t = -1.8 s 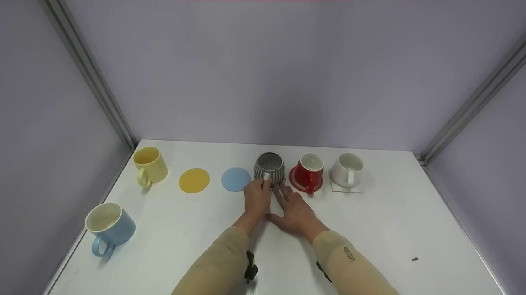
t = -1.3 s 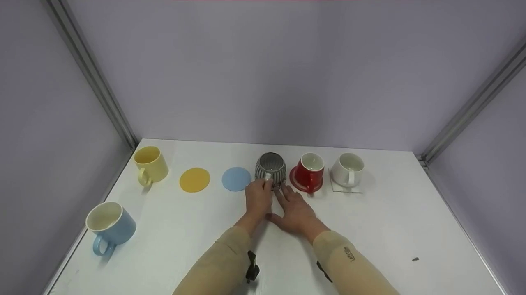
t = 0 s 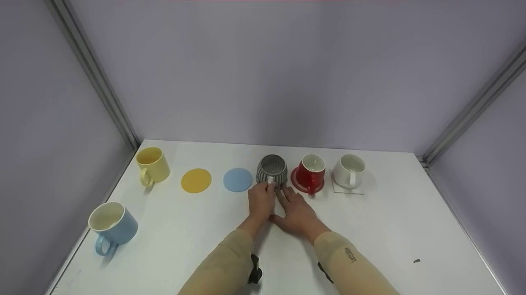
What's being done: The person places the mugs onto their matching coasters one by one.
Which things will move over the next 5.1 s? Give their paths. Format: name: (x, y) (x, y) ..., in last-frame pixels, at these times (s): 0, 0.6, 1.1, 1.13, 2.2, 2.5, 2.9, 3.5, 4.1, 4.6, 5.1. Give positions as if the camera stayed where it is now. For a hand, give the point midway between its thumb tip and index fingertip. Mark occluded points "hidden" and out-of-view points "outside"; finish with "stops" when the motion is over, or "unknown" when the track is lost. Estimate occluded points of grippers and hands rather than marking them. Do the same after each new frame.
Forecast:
left hand: (273, 187) (273, 187) (273, 187) (273, 187) (273, 187) (269, 185) (241, 186) (182, 202) (113, 216) (87, 229) (98, 242)

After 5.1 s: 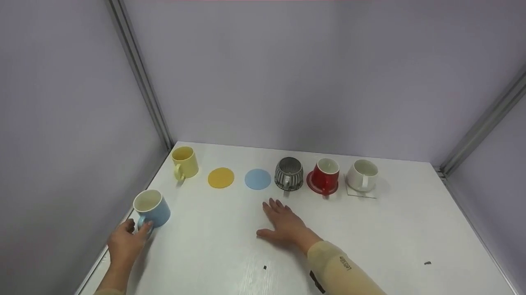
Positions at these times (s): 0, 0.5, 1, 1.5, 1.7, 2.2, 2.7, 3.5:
light blue mug: (152, 209) (152, 209) (152, 209) (152, 209) (152, 209) (155, 207) (163, 198) (201, 178)
left hand: (140, 222) (143, 223) (144, 223) (145, 222) (144, 222) (147, 219) (154, 210) (194, 189)

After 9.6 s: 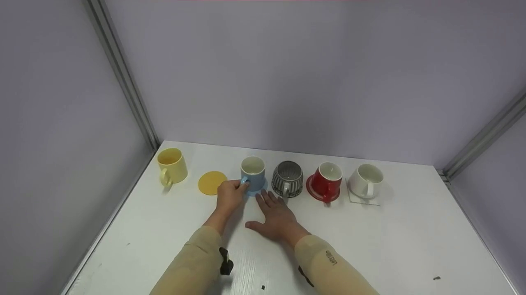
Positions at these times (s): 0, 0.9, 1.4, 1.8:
left hand: (247, 185) (248, 185) (234, 183) unknown

